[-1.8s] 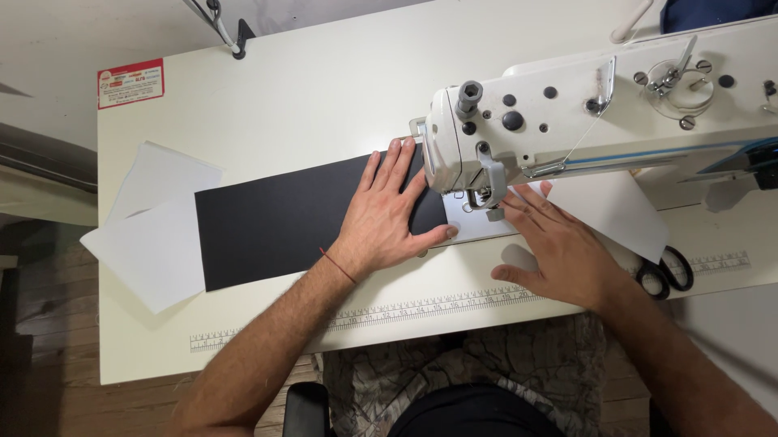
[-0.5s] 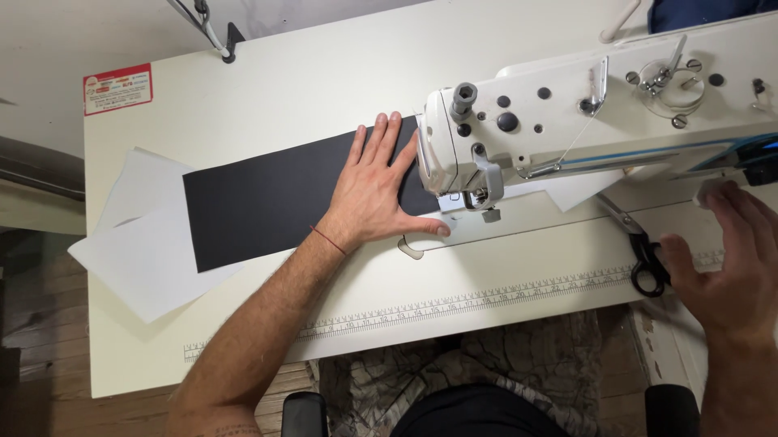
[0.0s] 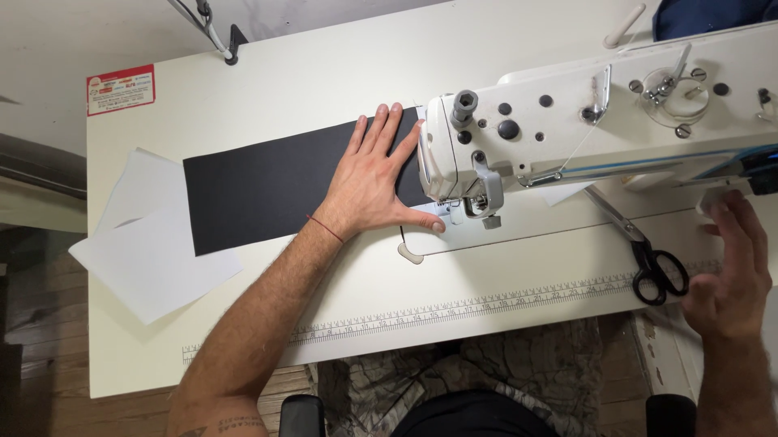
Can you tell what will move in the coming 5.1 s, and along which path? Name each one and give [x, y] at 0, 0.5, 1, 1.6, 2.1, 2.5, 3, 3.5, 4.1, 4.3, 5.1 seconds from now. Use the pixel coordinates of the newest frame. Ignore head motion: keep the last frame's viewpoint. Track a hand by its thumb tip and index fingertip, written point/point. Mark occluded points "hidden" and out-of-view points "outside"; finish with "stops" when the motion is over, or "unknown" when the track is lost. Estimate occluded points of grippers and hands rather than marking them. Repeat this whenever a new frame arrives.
black and white fabric strip with metal snaps: [411, 182] [410, 181] [409, 178] [410, 179] [406, 170] [393, 167] [369, 191] [353, 200] [343, 202] [339, 204] [336, 203]
black-handled scissors: [642, 249] [642, 249] [642, 249] [642, 249] [642, 249] [657, 259] [583, 331] [449, 324] [385, 281] [401, 298] [565, 259]
grey sewing machine reverse lever: [715, 202] [696, 208] [712, 202] [726, 199] stops
left hand: [440, 229]/[420, 120] [441, 224]/[422, 116] [439, 232]/[428, 126] [438, 228]/[433, 130] [437, 221]/[418, 126] [431, 223]/[388, 132] [419, 231]/[343, 182] [406, 241]/[327, 199] [392, 259]/[325, 202] [391, 251]/[315, 200] [167, 306]/[126, 277]
right hand: [703, 281]/[717, 207] [706, 261]/[691, 209] [698, 264]/[704, 212] [706, 263]/[736, 202] [665, 266]/[673, 269] [655, 277]/[671, 252] [569, 326]/[591, 336] [465, 277]/[487, 323] [412, 264]/[435, 306] [431, 297]/[454, 328] [558, 264]/[571, 235]

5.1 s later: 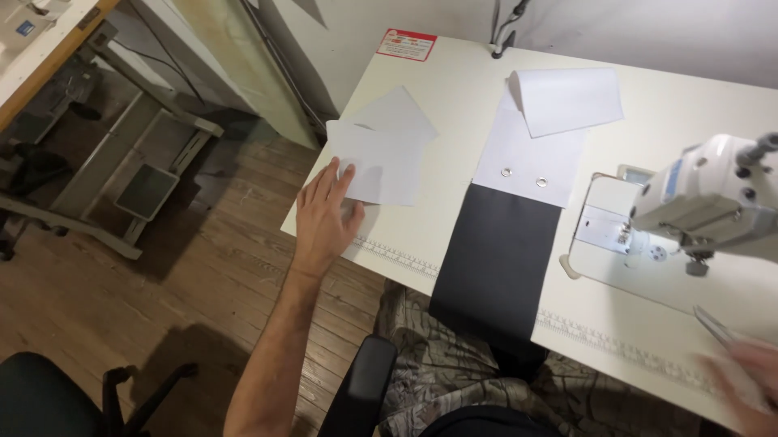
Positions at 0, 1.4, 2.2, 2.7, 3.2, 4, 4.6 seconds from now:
black and white fabric strip with metal snaps: [517, 197] [351, 185] [355, 162] [362, 160] [359, 161] [363, 162] [372, 171]
plain white lining fabric strip: [383, 152] [455, 198] [457, 223] [461, 224] stops
black-handled scissors: [733, 342] [767, 393] stops
left hand: [358, 203]/[352, 168] [398, 182]/[387, 172] [423, 225]/[393, 194] [425, 226]/[392, 200] [423, 228]/[391, 201] [427, 231]/[394, 205] [574, 292]/[605, 266]
right hand: [698, 363]/[728, 345] [556, 261]/[559, 255] [569, 324]/[559, 317] [568, 331]/[564, 328] [564, 341]/[558, 328] [564, 340]/[558, 328] [553, 342]/[557, 327]

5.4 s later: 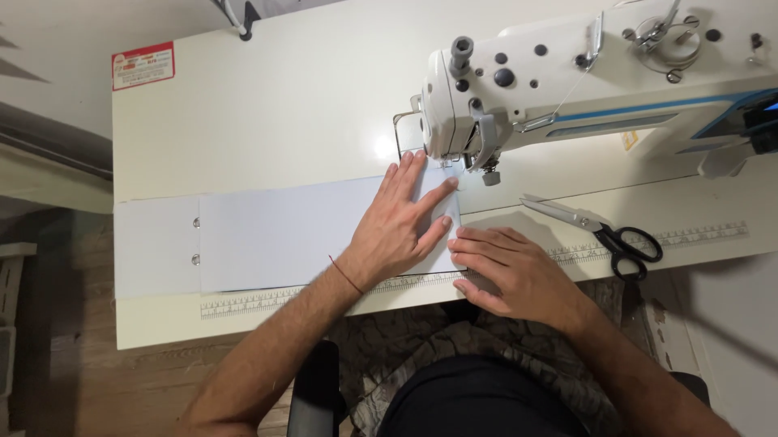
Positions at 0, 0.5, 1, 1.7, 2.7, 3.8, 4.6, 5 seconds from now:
plain white lining fabric strip: [323, 233] [323, 234] [321, 233] [322, 230] [325, 227] [324, 228] [327, 219] [326, 213]
grey sewing machine reverse lever: [722, 161] [722, 161] [722, 161] [717, 160] [695, 173] [694, 168] [718, 159] [718, 159]
left hand: [449, 217]/[455, 180] [449, 216]/[455, 177] [447, 234]/[453, 198] [446, 236]/[455, 195] [447, 228]/[456, 188] [446, 233]/[457, 194] [448, 220]/[442, 181] [446, 209]/[440, 170]
right hand: [455, 282]/[453, 261] [455, 281]/[452, 260] [455, 282]/[452, 260] [673, 198]/[706, 173] [685, 188]/[685, 177] [696, 195]/[691, 178] [696, 201]/[721, 171] [695, 201]/[720, 171]

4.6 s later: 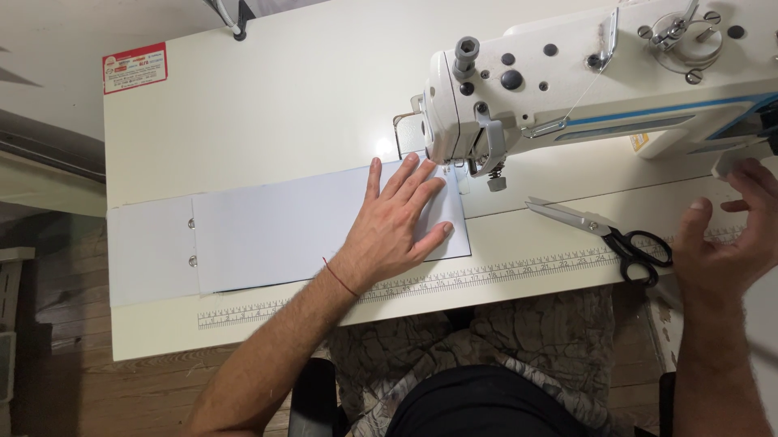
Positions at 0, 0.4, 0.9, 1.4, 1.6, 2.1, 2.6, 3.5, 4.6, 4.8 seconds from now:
black and white fabric strip with metal snaps: [179, 245] [179, 242] [179, 234] [178, 234] [179, 235] [180, 229] [181, 221] [181, 203] [183, 200] [183, 197]
plain white lining fabric strip: [325, 226] [323, 219] [322, 216] [322, 219] [321, 217] [322, 207] [322, 196] [321, 179] stops
grey sewing machine reverse lever: [731, 163] [731, 163] [707, 174] [735, 163] [735, 163] [735, 163] [735, 163] [709, 174] [736, 162] [736, 162]
left hand: [450, 226]/[443, 185] [448, 214]/[440, 174] [447, 219]/[441, 171] [447, 226]/[439, 172] [447, 222]/[440, 170] [446, 207]/[436, 156] [448, 193]/[436, 133] [444, 176]/[435, 119] [446, 184]/[438, 130] [445, 178]/[438, 122]
right hand: [706, 206]/[734, 175] [706, 206]/[732, 175] [710, 204]/[700, 182] [709, 210]/[731, 176] [709, 207]/[738, 176] [708, 205]/[740, 175] [709, 207]/[743, 177] [715, 202]/[701, 180] [706, 202]/[730, 174] [707, 201]/[732, 173]

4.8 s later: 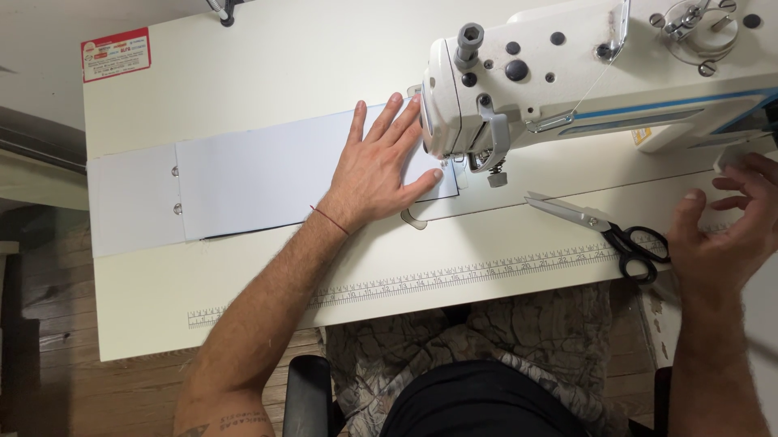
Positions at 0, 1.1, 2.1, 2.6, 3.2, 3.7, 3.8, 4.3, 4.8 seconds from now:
black and white fabric strip with metal snaps: [164, 193] [159, 173] [160, 173] [160, 172] [161, 167] [159, 168] [161, 167] [159, 178] [152, 197]
plain white lining fabric strip: [311, 170] [308, 146] [308, 151] [306, 144] [306, 142] [305, 142] [308, 139] [304, 143] [296, 148]
grey sewing machine reverse lever: [733, 157] [733, 157] [733, 161] [734, 157] [732, 158] [707, 169] [711, 166] [745, 152] [745, 152]
left hand: [439, 172]/[431, 114] [425, 153]/[422, 85] [431, 157]/[428, 95] [427, 152]/[422, 80] [429, 151]/[422, 79] [430, 151]/[422, 80] [429, 151]/[425, 82] [428, 146]/[422, 78] [421, 128]/[408, 67]
right hand: [703, 196]/[729, 168] [703, 201]/[727, 175] [718, 202]/[726, 175] [718, 198]/[730, 178] [719, 204]/[730, 174] [723, 192]/[703, 178] [724, 193]/[704, 178] [718, 203]/[731, 180] [650, 251]/[660, 232]

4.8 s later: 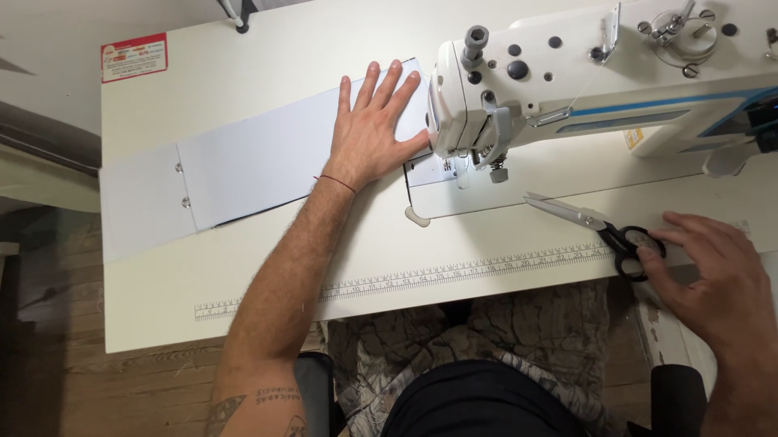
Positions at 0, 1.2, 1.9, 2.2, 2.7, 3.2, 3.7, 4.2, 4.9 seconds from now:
black and white fabric strip with metal snaps: [170, 189] [231, 336] [203, 351] [202, 354] [201, 351] [196, 338] [239, 289] [268, 282] [105, 288]
plain white lining fabric strip: [308, 147] [324, 223] [315, 235] [317, 236] [320, 232] [301, 207] [361, 144] [345, 142] [290, 224]
black-handled scissors: [608, 232] [457, 244] [432, 220] [427, 217] [427, 213] [465, 244] [614, 194] [614, 201] [614, 201]
left hand: [428, 130]/[416, 74] [385, 150]/[311, 131] [338, 128]/[311, 135] [338, 127]/[313, 134] [340, 123]/[317, 133] [332, 101]/[300, 103] [390, 33]/[345, 4] [278, 319]/[243, 293] [155, 308]/[147, 289]
right hand: [647, 251]/[656, 232] [468, 232]/[463, 283] [448, 203]/[442, 257] [444, 203]/[433, 253] [441, 203]/[433, 253] [458, 268]/[487, 300] [635, 232]/[653, 214] [387, 263]/[355, 236] [244, 281]/[240, 283]

